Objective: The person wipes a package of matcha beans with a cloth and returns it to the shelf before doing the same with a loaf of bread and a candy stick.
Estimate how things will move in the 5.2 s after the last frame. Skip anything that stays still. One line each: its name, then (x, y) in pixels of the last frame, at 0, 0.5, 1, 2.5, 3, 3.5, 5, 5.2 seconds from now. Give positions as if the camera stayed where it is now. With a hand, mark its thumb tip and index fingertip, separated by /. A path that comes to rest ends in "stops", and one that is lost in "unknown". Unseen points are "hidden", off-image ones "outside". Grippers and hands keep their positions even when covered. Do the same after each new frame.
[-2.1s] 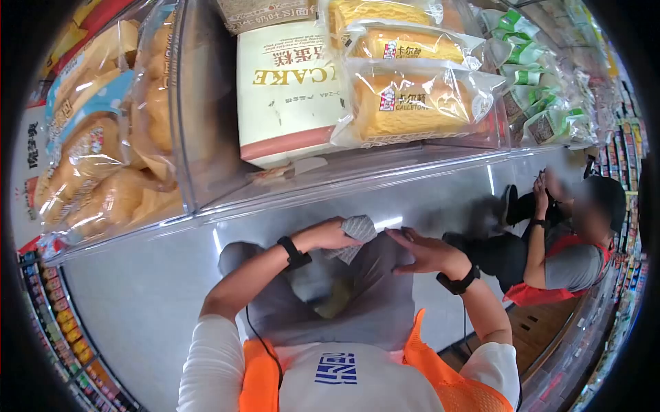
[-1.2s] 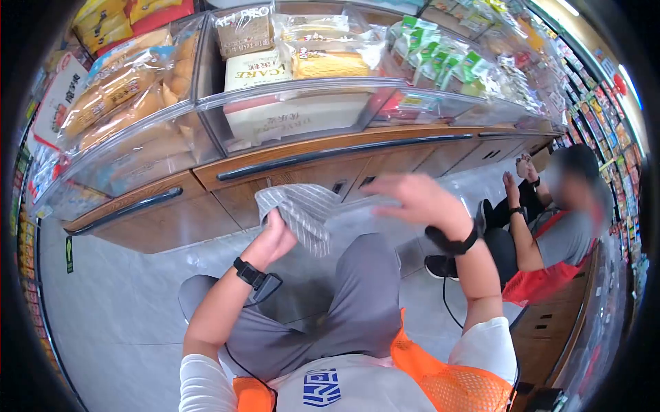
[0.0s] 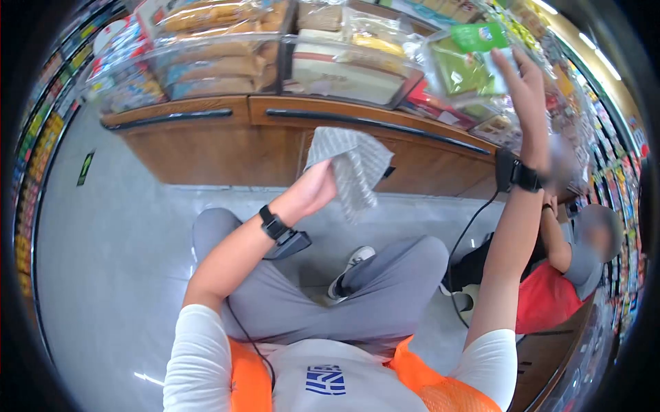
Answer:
gray striped cloth: (351, 165) (295, 159) (302, 177) (301, 160) (313, 174) (312, 176) (314, 180) (309, 153)
green matcha cake packet: (466, 64) (326, 156) (327, 163) (341, 148) (346, 147) (340, 147) (349, 150) (452, 106)
left hand: (337, 143)/(361, 146) (308, 154)/(305, 135) (309, 166)/(304, 143) (305, 155)/(306, 141) (315, 169)/(326, 146) (318, 166)/(318, 150) (286, 128)/(311, 133) (279, 123)/(307, 127)
right hand: (495, 54)/(492, 51) (332, 145)/(331, 141) (334, 151)/(330, 149) (350, 133)/(344, 134) (349, 141)/(343, 146) (335, 147)/(331, 152) (364, 149)/(360, 146) (471, 97)/(470, 89)

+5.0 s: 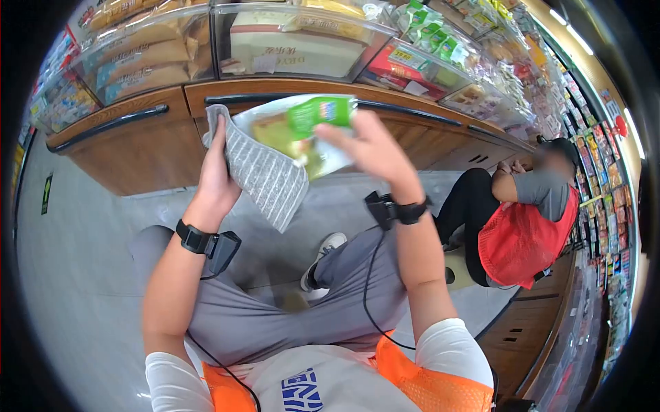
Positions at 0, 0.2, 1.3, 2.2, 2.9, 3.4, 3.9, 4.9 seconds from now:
gray striped cloth: (263, 175) (252, 144) (279, 168) (262, 149) (292, 194) (272, 199) (253, 153) (221, 155)
green matcha cake packet: (301, 134) (427, 72) hidden hidden hidden hidden hidden hidden
green matcha cake packet: hidden hidden (448, 50) (424, 65) (292, 162) (303, 180) (288, 168) (293, 159)
left hand: (223, 116)/(254, 119) (212, 113)/(248, 112) (250, 124)/(276, 135) (223, 115)/(257, 117) (289, 216)/(285, 145) (273, 181)/(285, 156) (260, 144)/(264, 133) (216, 131)/(213, 103)
right hand: (319, 132)/(315, 128) (452, 61)/(449, 52) (459, 60)/(454, 38) (459, 39)/(461, 34) (288, 168)/(288, 166) (303, 155)/(299, 153) (291, 146)/(291, 145) (305, 134)/(303, 133)

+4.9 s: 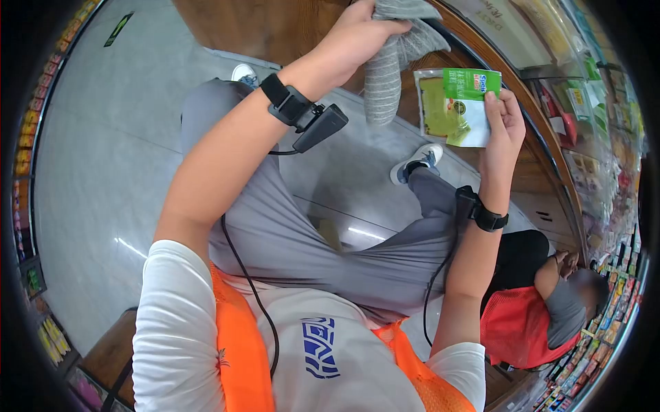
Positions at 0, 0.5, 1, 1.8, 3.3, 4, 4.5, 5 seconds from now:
gray striped cloth: (394, 49) (379, 87) (368, 95) (381, 73) (434, 93) (416, 78) (410, 81) (425, 118)
green matcha cake packet: (458, 106) (464, 106) (466, 107) (464, 108) (483, 115) (462, 120) (464, 89) (470, 85)
left hand: (411, 24)/outside (408, 44)/(402, 54) (396, 71)/(376, 65) (397, 23)/(407, 33) (449, 74)/(443, 92) (434, 73)/(437, 79) (426, 70)/(446, 88) (435, 95)/(448, 115)
right hand: (489, 95)/(485, 92) (496, 95)/(491, 92) (503, 97)/(495, 94) (499, 98)/(493, 95) (529, 110)/(524, 106) (472, 104)/(477, 112) (462, 98)/(466, 105) (468, 98)/(478, 105)

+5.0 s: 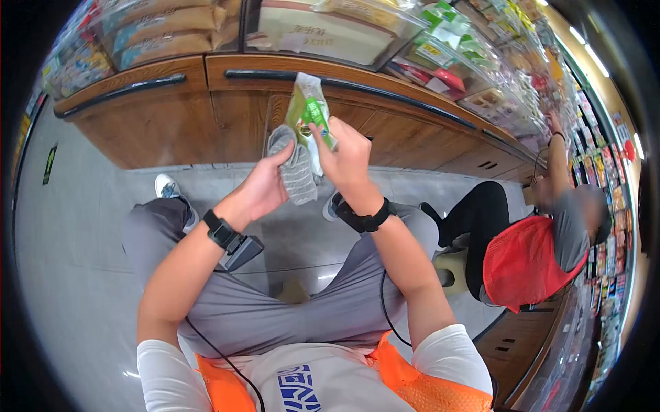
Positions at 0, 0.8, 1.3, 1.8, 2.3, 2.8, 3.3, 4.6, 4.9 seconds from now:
gray striped cloth: (293, 165) (325, 153) (322, 138) (326, 137) (326, 114) (289, 81) (294, 84) (321, 118) (312, 87)
green matcha cake packet: (310, 116) (511, 40) outside (442, 11) hidden hidden hidden hidden hidden
green matcha cake packet: hidden hidden hidden hidden (485, 58) (504, 41) (405, 71) (354, 118) (351, 109)
left hand: (290, 142)/(313, 150) (323, 129)/(347, 146) (325, 127)/(341, 141) (331, 124)/(345, 140) (330, 115)/(343, 116) (311, 74)/(306, 70) (281, 61)/(297, 58) (319, 101)/(312, 85) (297, 67)/(293, 63)
right hand: (313, 128)/(324, 129) (532, 43)/(530, 41) outside (472, 20)/(462, 8) (494, 79)/(477, 61) (529, 44)/(532, 46) (439, 45)/(443, 56) (350, 116)/(343, 104) (358, 97)/(352, 90)

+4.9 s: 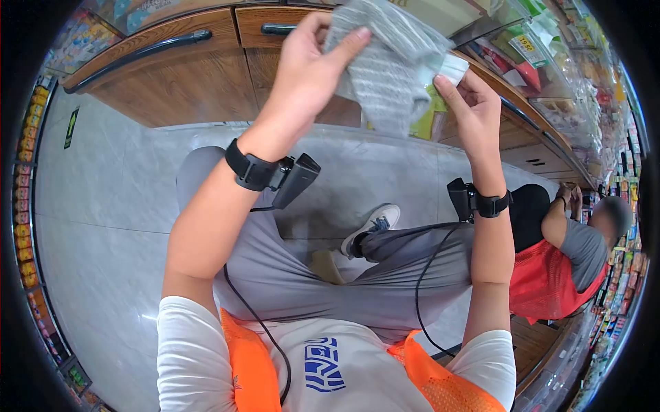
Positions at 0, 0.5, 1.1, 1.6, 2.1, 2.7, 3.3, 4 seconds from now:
gray striped cloth: (387, 62) (410, 109) (400, 118) (321, 45) (293, 54) (305, 63) (352, 80) (377, 95)
green matcha cake packet: (431, 98) (410, 145) (403, 159) (388, 123) (395, 113) (412, 101) (420, 97) (427, 103)
left hand: (369, 33)/(361, 25) (399, 95)/(400, 68) (401, 98)/(399, 70) (285, 20)/(300, 11) (269, 43)/(281, 17) (308, 18)/(335, 12) (349, 43)/(364, 43) (383, 73)/(381, 40)
right hand: (439, 83)/(433, 71) (414, 111)/(415, 92) (409, 119)/(407, 102) (411, 92)/(405, 98) (425, 84)/(417, 89) (446, 75)/(440, 79) (447, 75)/(444, 80) (441, 80)/(440, 85)

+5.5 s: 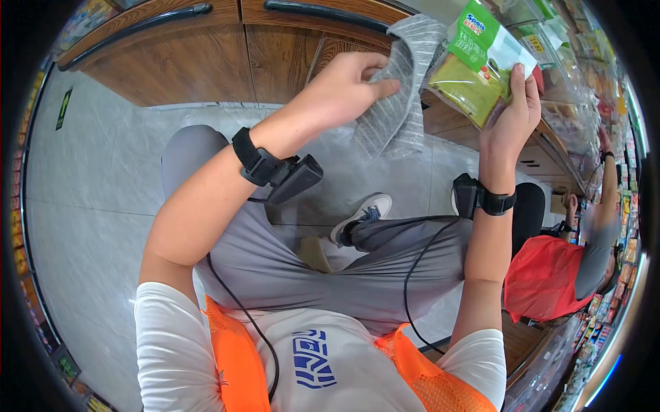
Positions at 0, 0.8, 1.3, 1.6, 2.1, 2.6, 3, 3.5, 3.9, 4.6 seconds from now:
gray striped cloth: (402, 91) (367, 59) (380, 73) (398, 102) (367, 79) (364, 76) (391, 98) (378, 75) (423, 103) (403, 72)
green matcha cake packet: (477, 67) (449, 71) (456, 75) (464, 65) (446, 74) (441, 75) (469, 66) (474, 66) (436, 56) (576, 97)
left hand: (392, 84)/(393, 78) (384, 51)/(387, 35) (397, 66)/(403, 63) (408, 89)/(416, 90) (375, 52)/(392, 58) (372, 50)/(386, 57) (406, 83)/(412, 86) (382, 49)/(392, 51) (413, 86)/(403, 60) (411, 50)/(398, 53)
right hand: (521, 69)/(511, 58) (465, 91)/(464, 78) (485, 66)/(465, 61) (491, 63)/(475, 56) (475, 67)/(458, 60) (472, 63)/(452, 61) (494, 64)/(481, 57) (505, 63)/(494, 56) (423, 95)/(424, 74) (607, 111)/(597, 99)

